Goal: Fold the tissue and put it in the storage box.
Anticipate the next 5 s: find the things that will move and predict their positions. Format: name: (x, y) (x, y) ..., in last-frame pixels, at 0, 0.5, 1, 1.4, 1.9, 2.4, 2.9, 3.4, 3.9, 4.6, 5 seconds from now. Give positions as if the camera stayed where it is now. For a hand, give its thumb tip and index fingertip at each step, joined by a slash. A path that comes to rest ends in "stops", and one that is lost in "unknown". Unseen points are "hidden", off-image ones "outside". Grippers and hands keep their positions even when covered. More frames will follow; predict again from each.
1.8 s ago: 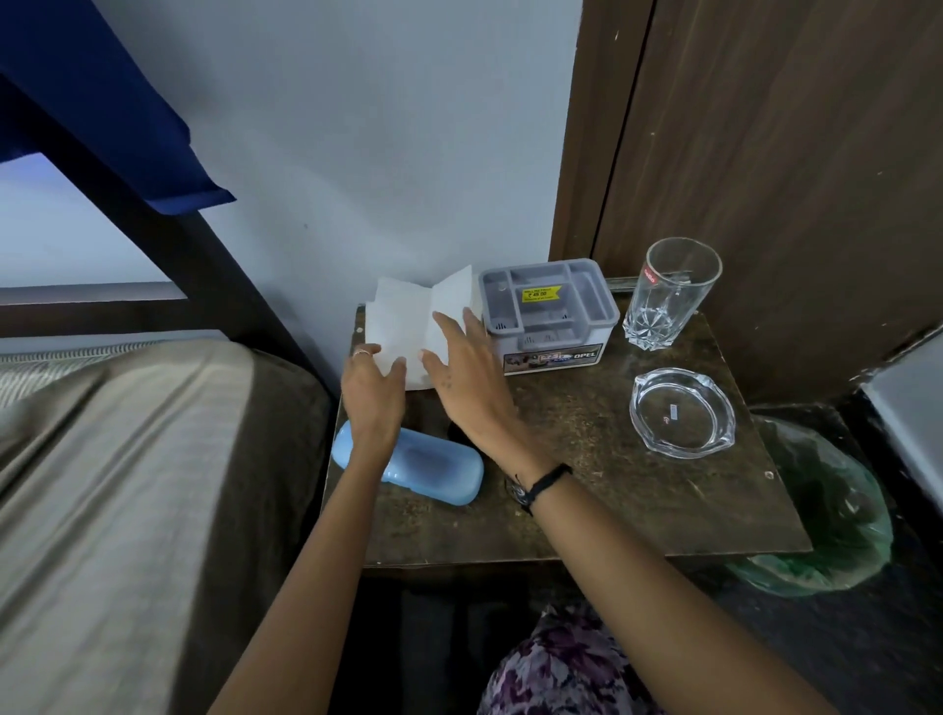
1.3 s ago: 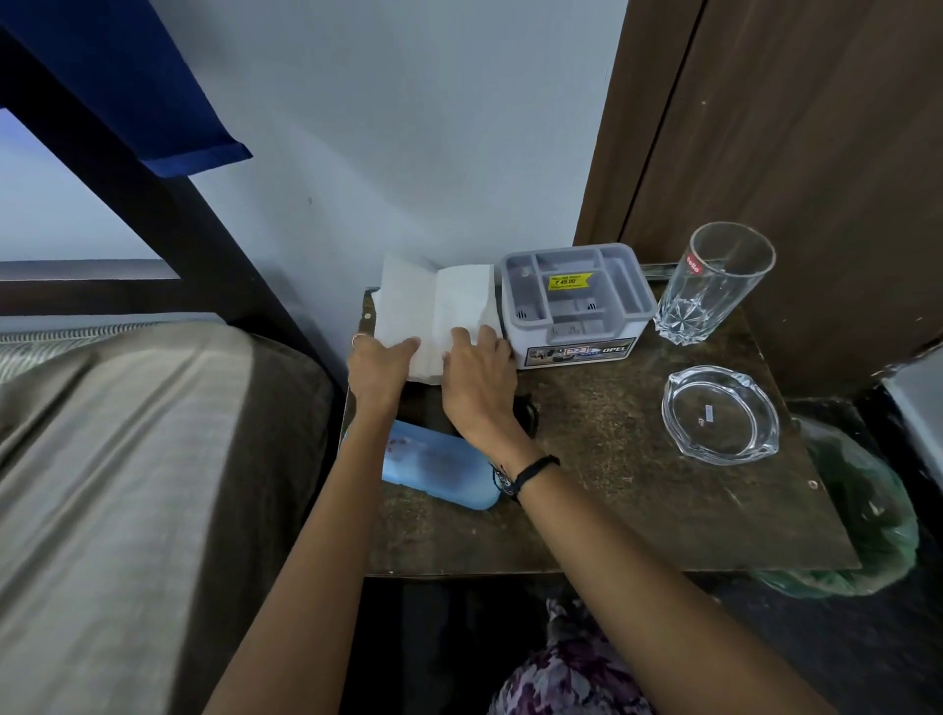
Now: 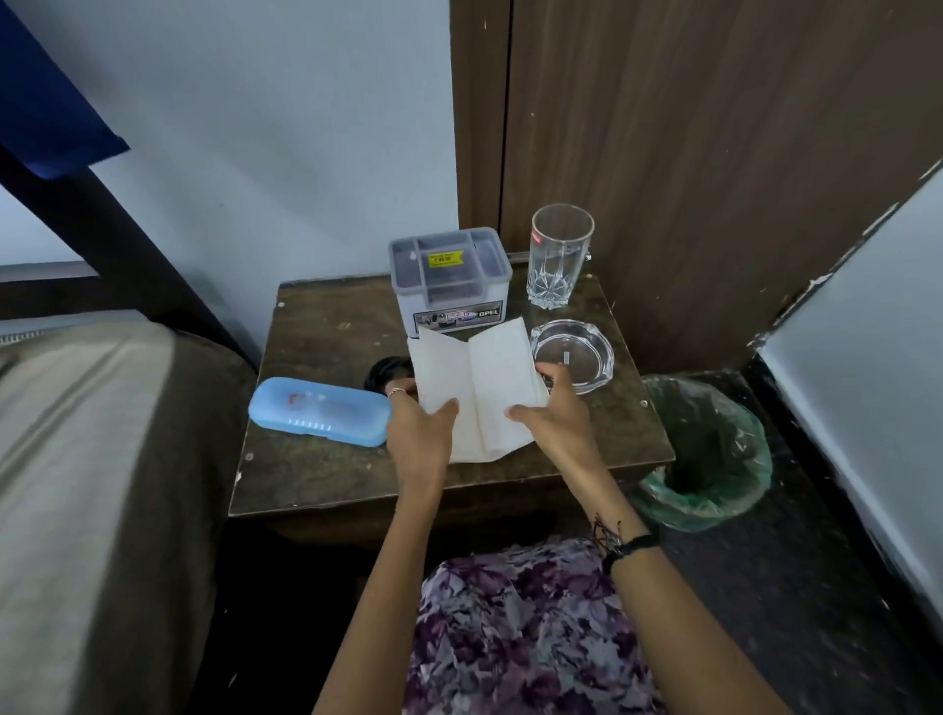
white tissue stack: (476, 388) (465, 385) (480, 377) (456, 393) (466, 383) (465, 399) (464, 394) (465, 395) (463, 392) (438, 370) (442, 377)
white tissue stack: (476, 395) (464, 407) (496, 457) (444, 491) stops
left hand: (450, 398)/(418, 385) (528, 442)/(478, 382) (482, 419)/(470, 388) (439, 433)/(435, 406) (438, 429)/(445, 397) (398, 452)/(399, 429) (416, 440)/(429, 452) (393, 440)/(394, 437) (421, 431)/(408, 420) (398, 355)/(437, 374) (420, 392)/(409, 368)
right hand: (509, 408)/(531, 365) (539, 383)/(524, 375) (539, 387)/(523, 372) (500, 409)/(501, 386) (477, 445)/(460, 396) (487, 441)/(465, 418) (477, 444)/(461, 422) (476, 447)/(463, 423) (446, 456)/(462, 418) (486, 424)/(449, 393) (494, 396)/(505, 326)

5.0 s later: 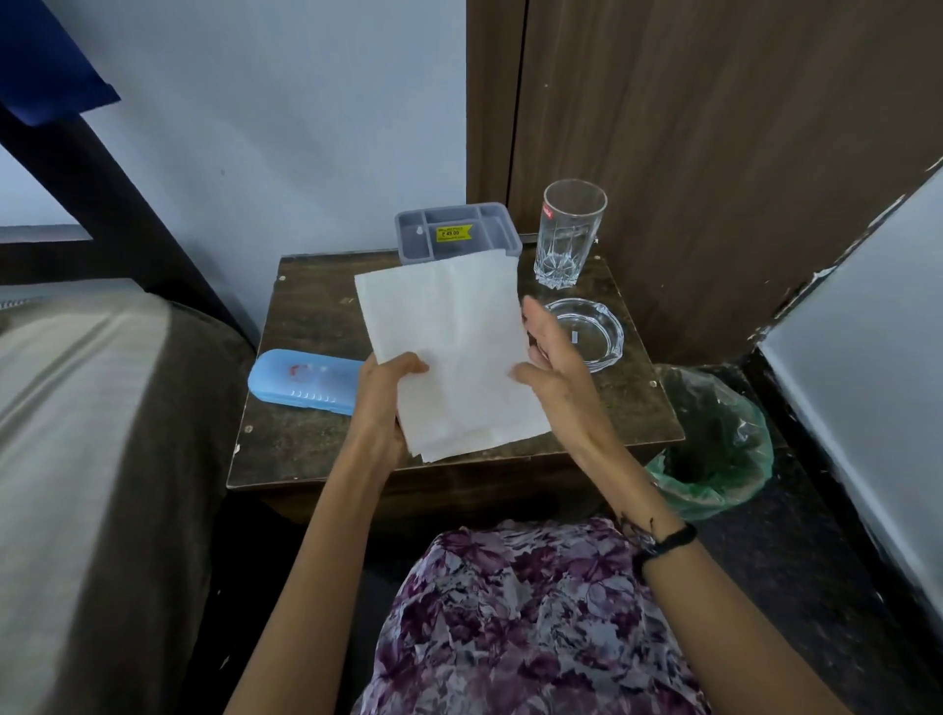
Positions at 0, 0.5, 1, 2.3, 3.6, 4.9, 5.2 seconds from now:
white tissue stack: (451, 346) (472, 347) (454, 310) (482, 335) (490, 348) (457, 123) (444, 133)
left hand: (428, 362)/(416, 338) (445, 336)/(450, 323) (466, 350)/(441, 305) (467, 370)/(443, 360) (466, 346)/(460, 311) (443, 203)/(449, 110) (442, 205)/(434, 125)
right hand: (505, 366)/(516, 296) (498, 336)/(514, 300) (480, 353)/(474, 325) (497, 364)/(515, 318) (508, 326)/(500, 333) (466, 181)/(475, 176) (467, 188)/(468, 180)

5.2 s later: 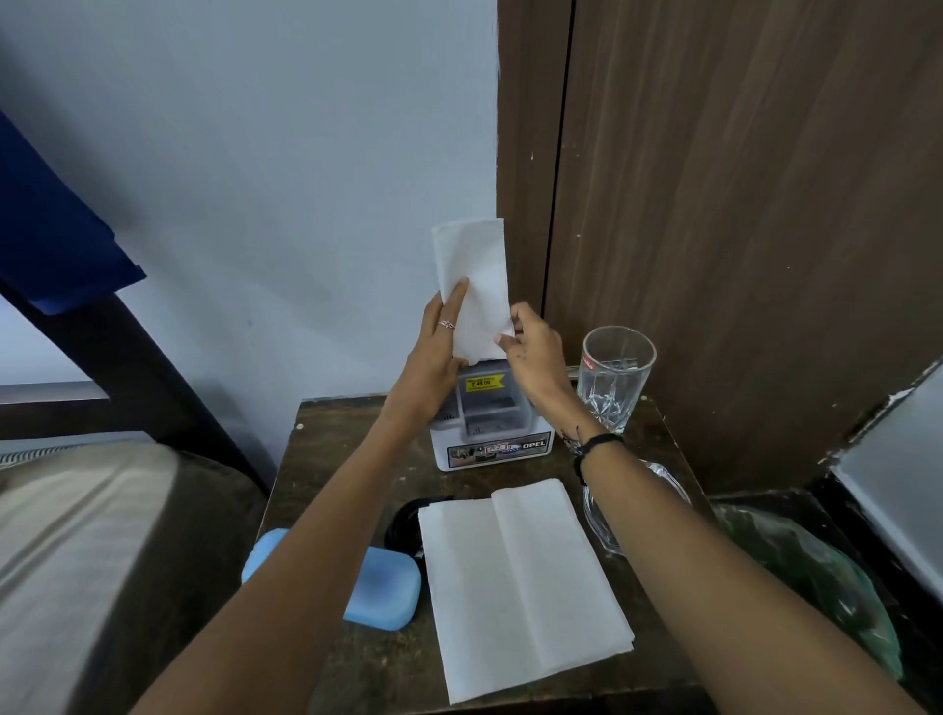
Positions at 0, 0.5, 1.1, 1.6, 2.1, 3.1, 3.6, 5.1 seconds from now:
white tissue stack: (474, 288) (478, 300) (483, 309) (478, 322) (479, 330) (481, 335) (481, 375) (481, 375)
white tissue stack: (522, 585) (522, 585) (522, 585) (522, 585) (522, 585) (522, 585) (522, 585) (533, 545)
left hand: (472, 356)/(464, 280) (457, 359)/(469, 306) (458, 342)/(460, 356) (461, 354)/(461, 350) (466, 359)/(462, 350) (464, 343)/(440, 317) (507, 518)/(520, 480) (536, 590)/(499, 549)
right hand: (498, 335)/(499, 328) (498, 349)/(502, 345) (501, 340)/(510, 349) (500, 349)/(509, 357) (498, 342)/(513, 356) (499, 330)/(514, 305) (527, 492)/(520, 484) (574, 586)/(577, 623)

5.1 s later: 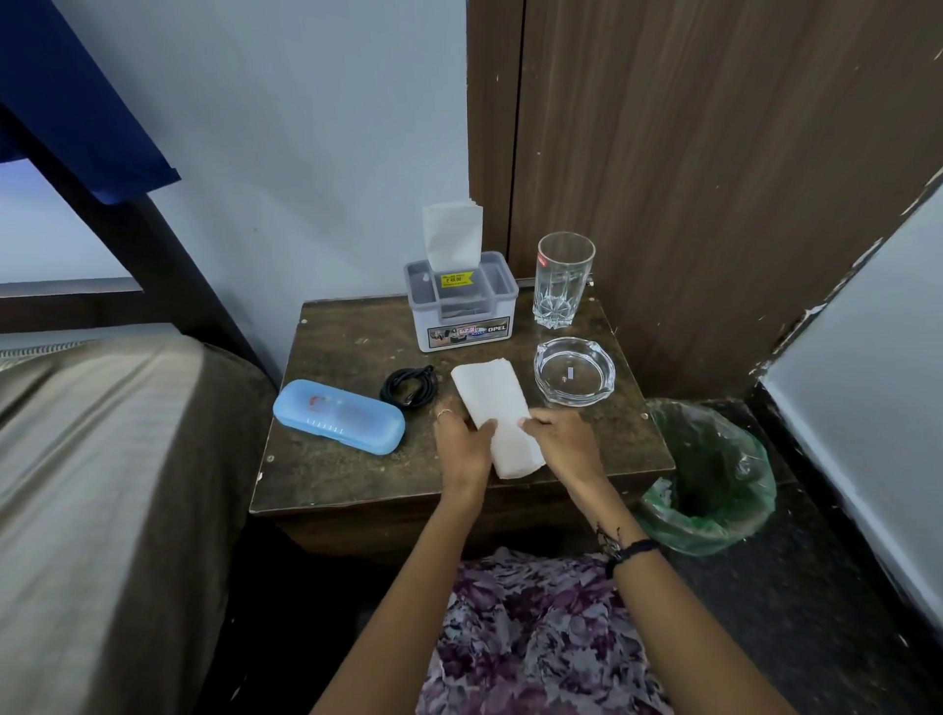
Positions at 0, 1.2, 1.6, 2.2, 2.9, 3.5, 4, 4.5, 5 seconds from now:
white tissue stack: (498, 416) (498, 376) (484, 289) (463, 221) (468, 247) (456, 247) (469, 250) stops
left hand: (493, 421)/(467, 399) (483, 413)/(470, 407) (461, 331)/(456, 327) (441, 268)/(433, 272) (449, 284)/(440, 282) (441, 272)/(438, 258) (443, 280)/(438, 254) (444, 291)/(441, 276) (439, 292)/(441, 286)
right hand: (521, 418)/(521, 441) (505, 402)/(501, 384) (490, 327)/(491, 312) (477, 265)/(481, 262) (471, 263)/(475, 249) (467, 263)/(466, 248) (474, 278)/(474, 250) (472, 285)/(473, 265) (476, 281)/(483, 269)

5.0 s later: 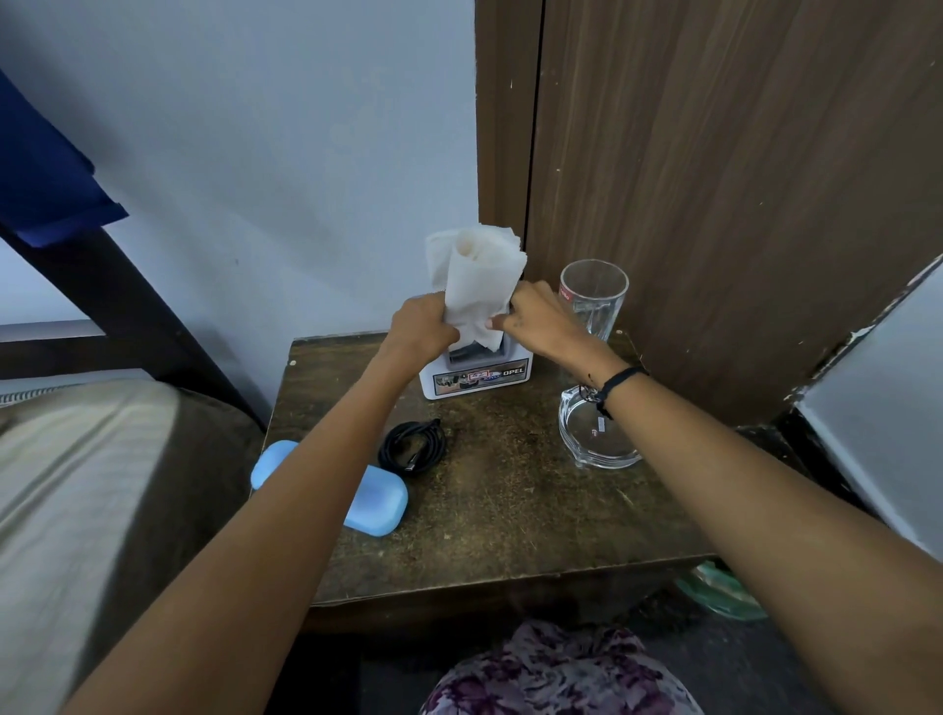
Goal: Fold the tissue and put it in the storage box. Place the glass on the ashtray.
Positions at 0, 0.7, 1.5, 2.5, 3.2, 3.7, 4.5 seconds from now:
white tissue stack: (480, 288) (484, 292) (486, 301) (473, 309) (480, 314) stops
left hand: (446, 333)/(448, 325) (461, 341)/(456, 324) (456, 354)/(459, 330) (457, 331)/(448, 314) (453, 334)/(443, 331) (455, 335)/(425, 292) (414, 460)/(426, 427)
right hand: (489, 318)/(496, 303) (485, 339)/(487, 320) (479, 346)/(483, 310) (488, 317)/(488, 299) (495, 305)/(491, 291) (500, 309)/(512, 298) (428, 454)/(428, 433)

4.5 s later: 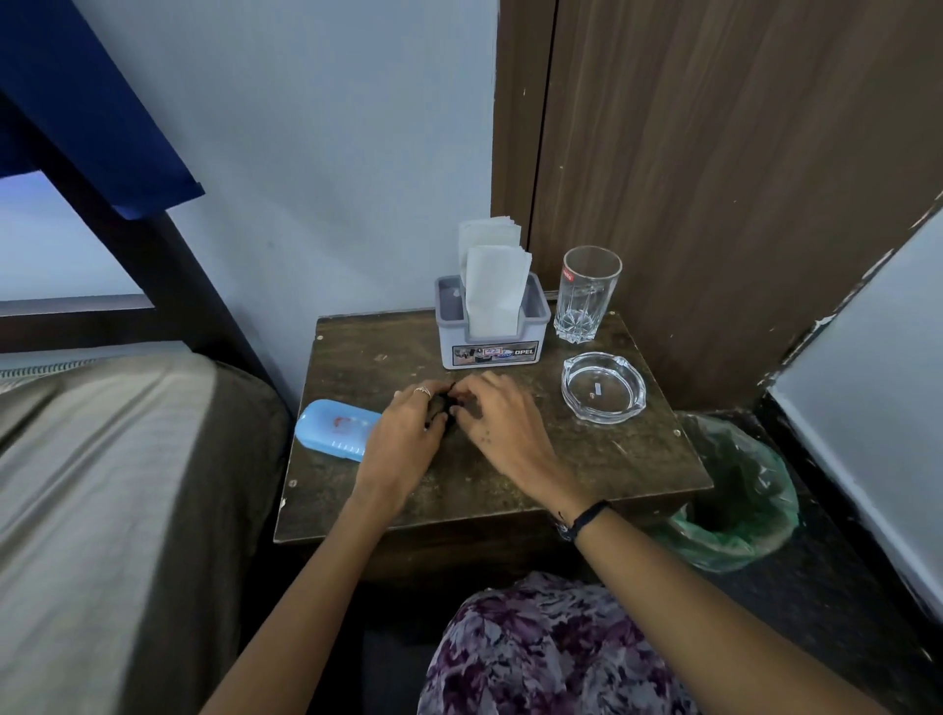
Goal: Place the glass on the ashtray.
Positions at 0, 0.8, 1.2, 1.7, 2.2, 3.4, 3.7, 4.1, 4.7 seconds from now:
clear drinking glass: (585, 295) (585, 295) (585, 295) (585, 295) (588, 289) (614, 325) (622, 326) (615, 350) (615, 354)
left hand: (442, 412)/(451, 384) (501, 468)/(506, 443) (549, 409)/(556, 382) (581, 341)/(571, 300) (603, 303)/(575, 267) (622, 329)/(591, 291) (629, 332)/(591, 292) (624, 356)/(584, 316) (619, 362)/(587, 318)
right hand: (453, 407)/(452, 390) (522, 448)/(502, 399) (558, 382)/(543, 362) (593, 324)/(600, 312) (579, 306)/(603, 271) (595, 341)/(630, 305) (602, 344)/(640, 306) (596, 367)/(632, 327) (594, 369)/(635, 330)

